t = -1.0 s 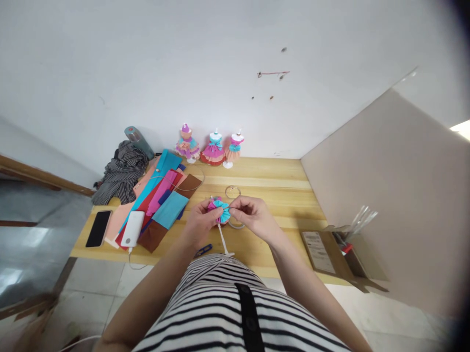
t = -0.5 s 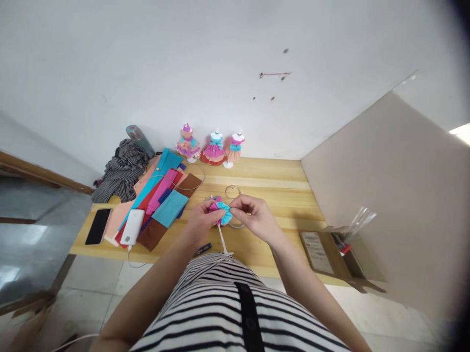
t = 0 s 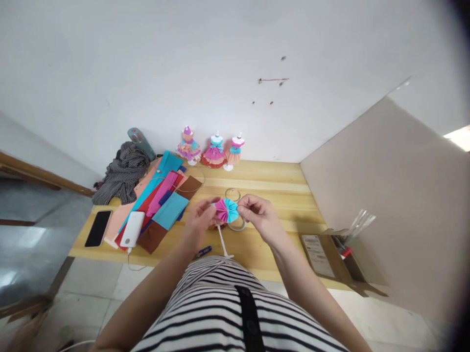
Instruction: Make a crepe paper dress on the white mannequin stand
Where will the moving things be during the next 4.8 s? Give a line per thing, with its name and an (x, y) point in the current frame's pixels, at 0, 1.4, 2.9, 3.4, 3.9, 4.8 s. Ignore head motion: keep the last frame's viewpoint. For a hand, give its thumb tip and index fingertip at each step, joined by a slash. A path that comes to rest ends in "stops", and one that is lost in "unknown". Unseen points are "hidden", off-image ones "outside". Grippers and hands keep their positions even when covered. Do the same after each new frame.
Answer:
pink and blue pleated crepe paper rosette: (226, 210) (230, 224) (222, 200) (185, 202) (189, 217) (245, 213)
blue-handled thread snips: (203, 251) (203, 251) (203, 251) (203, 251) (229, 243) (300, 219)
left hand: (216, 205)/(220, 199) (235, 224)/(232, 229) (222, 193)/(222, 197) (181, 196)/(185, 198) (183, 213)/(188, 215) (244, 203)/(241, 210)
right hand: (236, 206)/(240, 212) (232, 216)/(234, 221) (231, 209)/(234, 210) (200, 246)/(197, 241) unknown

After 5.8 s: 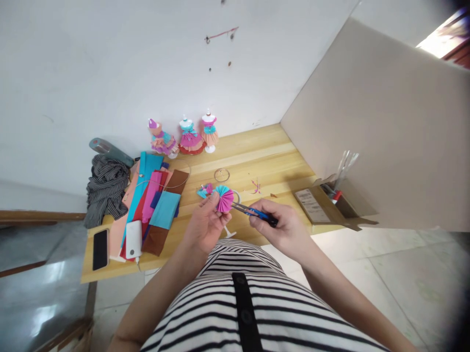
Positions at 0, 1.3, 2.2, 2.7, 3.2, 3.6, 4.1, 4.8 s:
blue-handled thread snips: (255, 213) (252, 211) (255, 211) (256, 207) (252, 206) (253, 205) (247, 200) (243, 201)
right hand: (251, 217)/(252, 222) (247, 217)/(250, 225) (250, 216)/(253, 225) (250, 213)/(253, 221) (245, 216)/(246, 222) (249, 214)/(249, 220) (244, 212)/(247, 220) (236, 210)/(240, 221)

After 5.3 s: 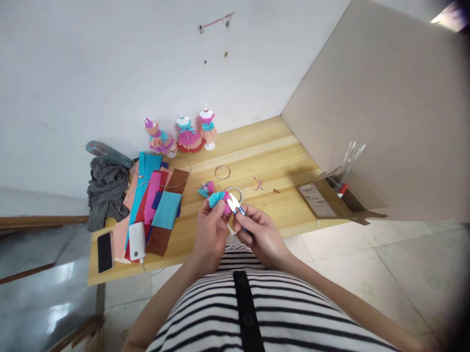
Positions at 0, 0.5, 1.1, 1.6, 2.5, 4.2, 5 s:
pink and blue pleated crepe paper rosette: (220, 201) (219, 201) (218, 201) (212, 199) (204, 200) (172, 217) (177, 213)
blue-handled thread snips: (239, 210) (240, 211) (240, 211) (233, 212) (228, 213) hidden hidden
white mannequin stand with blue, pink and brown dress: (208, 191) (208, 191) (208, 191) (208, 191) (208, 191) (200, 190) (198, 188)
left hand: (225, 198)/(219, 198) (224, 197)/(217, 196) (222, 196)/(216, 196) (217, 195)/(212, 196) (209, 196)/(205, 198) (173, 211)/(172, 211) (178, 210)/(178, 208)
right hand: (236, 212)/(240, 221) (236, 212)/(240, 220) (236, 212)/(240, 220) (233, 203)/(233, 217) (224, 206)/(225, 216) (203, 197)/(204, 192) unknown

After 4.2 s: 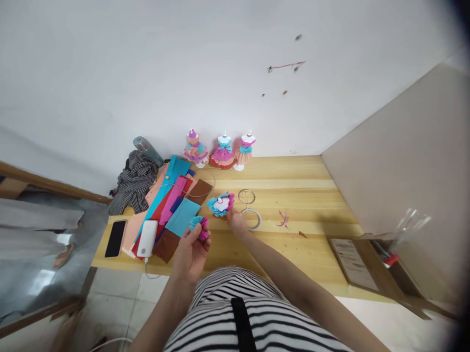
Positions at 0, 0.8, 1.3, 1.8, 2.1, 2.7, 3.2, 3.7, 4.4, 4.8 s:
pink and blue pleated crepe paper rosette: (200, 228) (203, 225) (216, 226) (227, 228) (229, 232) (237, 236) (234, 232) (236, 233) (238, 237) (238, 238)
blue-handled thread snips: hidden hidden (245, 237) (276, 279) (289, 311) (305, 278) (295, 298) (295, 295) (291, 271) (295, 282)
left hand: (202, 223)/(201, 222) (205, 222)/(205, 221) (218, 220)/(218, 221) (231, 224)/(229, 223) (233, 226)/(233, 226) (242, 235)/(235, 230) (238, 228)/(237, 226) (239, 227)/(237, 226) (243, 233)/(240, 231) (243, 235)/(237, 232)

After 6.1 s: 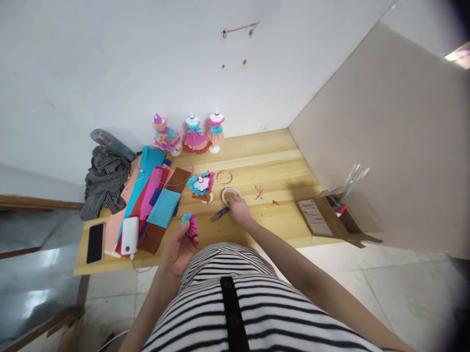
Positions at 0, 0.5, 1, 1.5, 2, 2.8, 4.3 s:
pink and blue pleated crepe paper rosette: (190, 225) (204, 222) (208, 239) (189, 238) (202, 229) (221, 238) (227, 204)
blue-handled thread snips: (220, 214) (220, 214) (220, 214) (228, 217) (251, 220) stops
roll of white tape: (231, 197) (224, 211) (216, 222) (211, 237) (225, 221) (233, 219) (229, 203)
left hand: (192, 222)/(191, 220) (208, 219)/(206, 215) (212, 238)/(211, 234) (191, 232)/(194, 232) (203, 226)/(205, 220) (227, 239)/(223, 234) (229, 200)/(231, 200)
right hand: (225, 206)/(226, 200) (224, 226)/(219, 226) (220, 223)/(216, 226) (226, 219)/(226, 218) (251, 220)/(238, 218) (244, 222)/(245, 235) (245, 206)/(242, 213)

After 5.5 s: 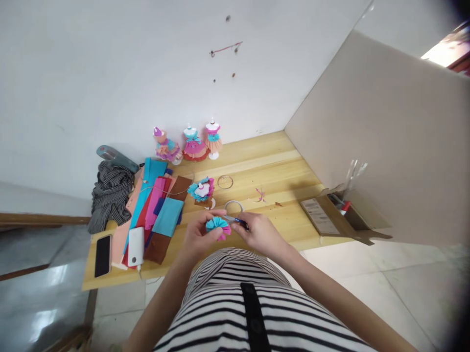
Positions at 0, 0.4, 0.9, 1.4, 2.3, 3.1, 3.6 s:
pink and blue pleated crepe paper rosette: (218, 228) (213, 226) (185, 212) (184, 169) (204, 175) (214, 177) (220, 175)
blue-handled thread snips: (237, 221) (235, 225) (225, 226) (224, 233) (212, 279) stops
left hand: (226, 229)/(224, 226) (218, 223)/(214, 224) (189, 208)/(188, 204) (193, 160)/(190, 154) (206, 164)/(211, 164) (222, 163)/(219, 166) (229, 161)/(228, 161)
right hand: (233, 224)/(237, 229) (232, 228)/(235, 233) (226, 228)/(224, 228) (220, 218)/(223, 219) (236, 175)/(231, 166) (270, 173)/(265, 190) (267, 177)/(260, 189)

